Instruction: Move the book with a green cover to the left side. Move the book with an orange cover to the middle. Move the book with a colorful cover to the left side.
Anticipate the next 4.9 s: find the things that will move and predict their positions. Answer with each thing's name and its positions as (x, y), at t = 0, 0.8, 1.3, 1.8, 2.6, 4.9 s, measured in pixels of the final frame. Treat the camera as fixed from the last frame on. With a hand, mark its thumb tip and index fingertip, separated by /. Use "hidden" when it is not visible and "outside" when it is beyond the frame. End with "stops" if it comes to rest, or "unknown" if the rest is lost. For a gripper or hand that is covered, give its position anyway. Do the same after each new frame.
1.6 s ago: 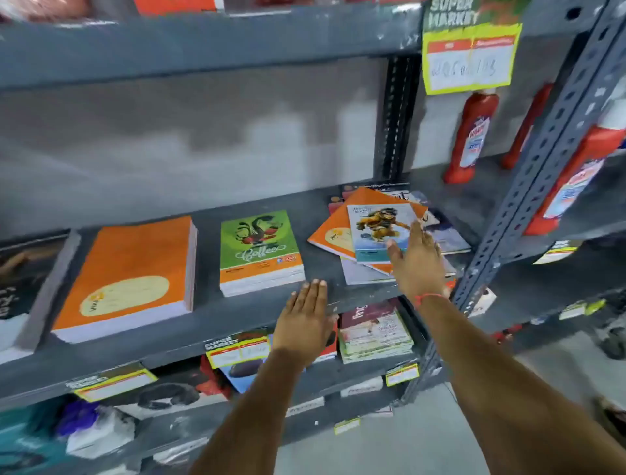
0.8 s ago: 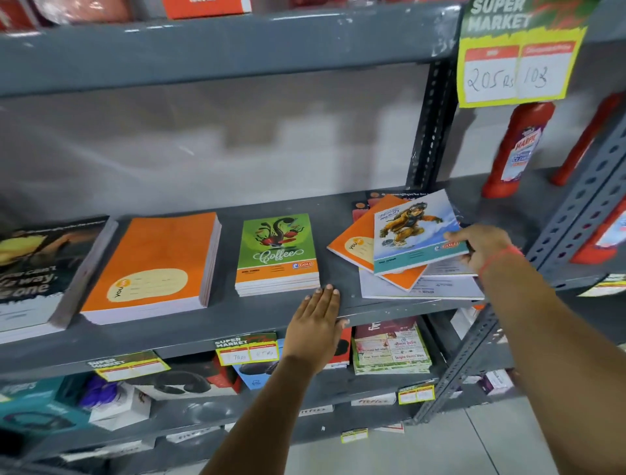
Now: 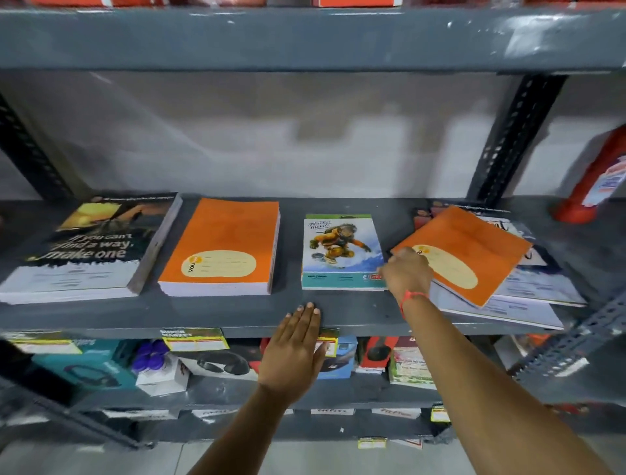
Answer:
orange notebook with oval label: (463, 254) (477, 252) (434, 220) (211, 238) (222, 249) (222, 249)
colorful 'Present is a gift' notebook: (523, 259) (523, 259) (523, 259) (523, 259) (523, 259) (141, 218)
left hand: (324, 337)/(314, 320) (416, 251)/(409, 252) (376, 234)/(377, 228) (163, 270)/(151, 259) (368, 242)/(377, 247) (31, 264)/(45, 259)

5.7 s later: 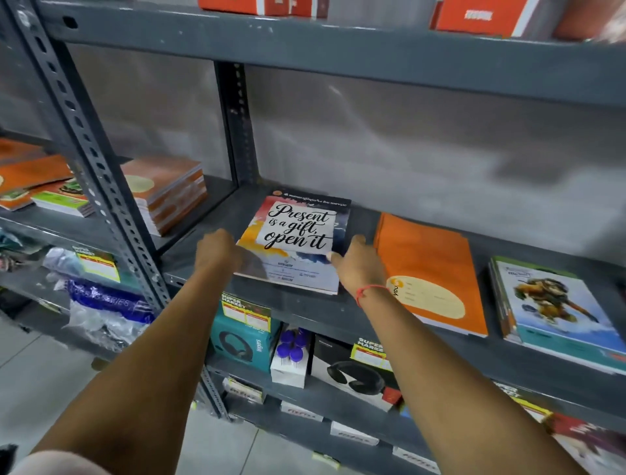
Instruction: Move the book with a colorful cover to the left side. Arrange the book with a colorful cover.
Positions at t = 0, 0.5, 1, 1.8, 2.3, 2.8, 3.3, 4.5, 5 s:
colorful 'Present is a gift' notebook: (296, 235) (270, 225) (270, 225) (270, 225) (270, 225) (270, 225) hidden hidden hidden
colorful 'Present is a gift' notebook: outside outside outside outside (581, 275) (247, 226) (234, 213) (222, 216) (217, 218)
left hand: (232, 253)/(225, 258) (528, 267)/(514, 268) outside outside (357, 249)/(370, 252) (245, 262)/(256, 251) (230, 222)/(244, 232) (236, 276)/(238, 242) (235, 269)/(237, 247)
right hand: (332, 252)/(353, 245) outside outside outside (479, 272)/(478, 275) (335, 273)/(338, 275) (345, 251)/(351, 254) (307, 286)/(332, 260) (312, 283)/(336, 261)

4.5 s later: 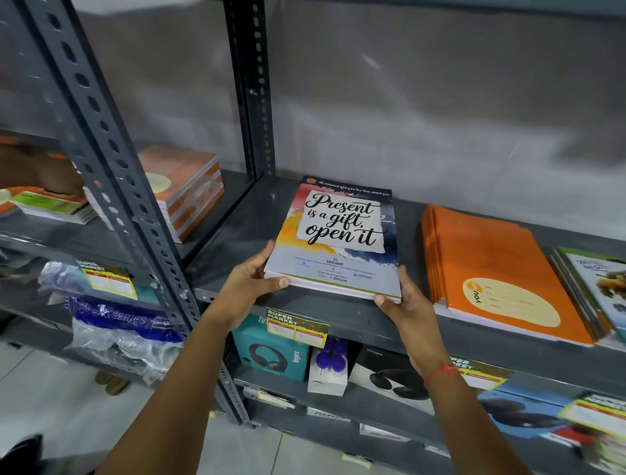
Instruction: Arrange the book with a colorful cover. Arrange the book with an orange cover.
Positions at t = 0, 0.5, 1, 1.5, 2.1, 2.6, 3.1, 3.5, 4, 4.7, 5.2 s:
left hand: (283, 288)/(278, 247) (281, 279)/(276, 253) (283, 274)/(275, 247) (280, 267)/(276, 246) (280, 282)/(275, 250) (275, 277)/(274, 249) (277, 268)/(272, 249) (278, 268)/(272, 248) (276, 268)/(271, 248) (463, 294)/(435, 271) (454, 314)/(431, 283)
right hand: (372, 296)/(393, 263) (377, 292)/(397, 264) (382, 289)/(399, 263) (383, 282)/(402, 261) (382, 289)/(400, 263) (388, 294)/(402, 265) (388, 284)/(401, 264) (385, 283)/(400, 265) (387, 288)/(398, 268) (600, 324)/(598, 305) (560, 339)/(568, 301)

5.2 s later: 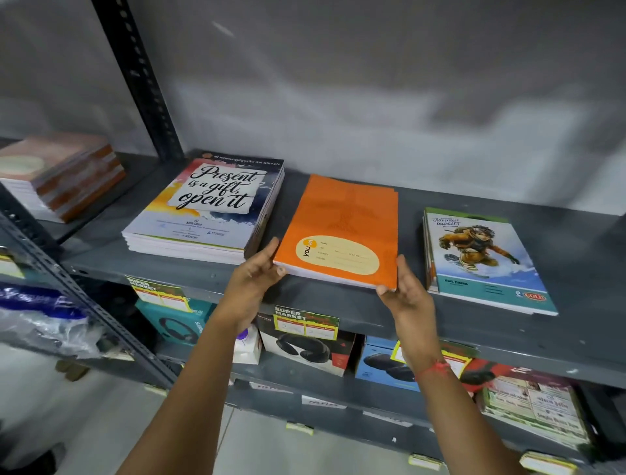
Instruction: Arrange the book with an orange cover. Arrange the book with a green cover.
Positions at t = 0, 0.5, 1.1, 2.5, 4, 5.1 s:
small teal notebook with snowboarder cover: (482, 259) (482, 259) (482, 259) (482, 259) (446, 244) (454, 244)
left hand: (285, 270)/(278, 245) (285, 258)/(281, 238) (289, 256)/(283, 236) (330, 259)/(314, 227) (445, 285)/(432, 268) (439, 278)/(430, 266)
right hand: (374, 286)/(394, 253) (378, 279)/(395, 255) (380, 277)/(395, 255) (498, 287)/(489, 273) (545, 304)/(545, 279) (543, 302)/(545, 282)

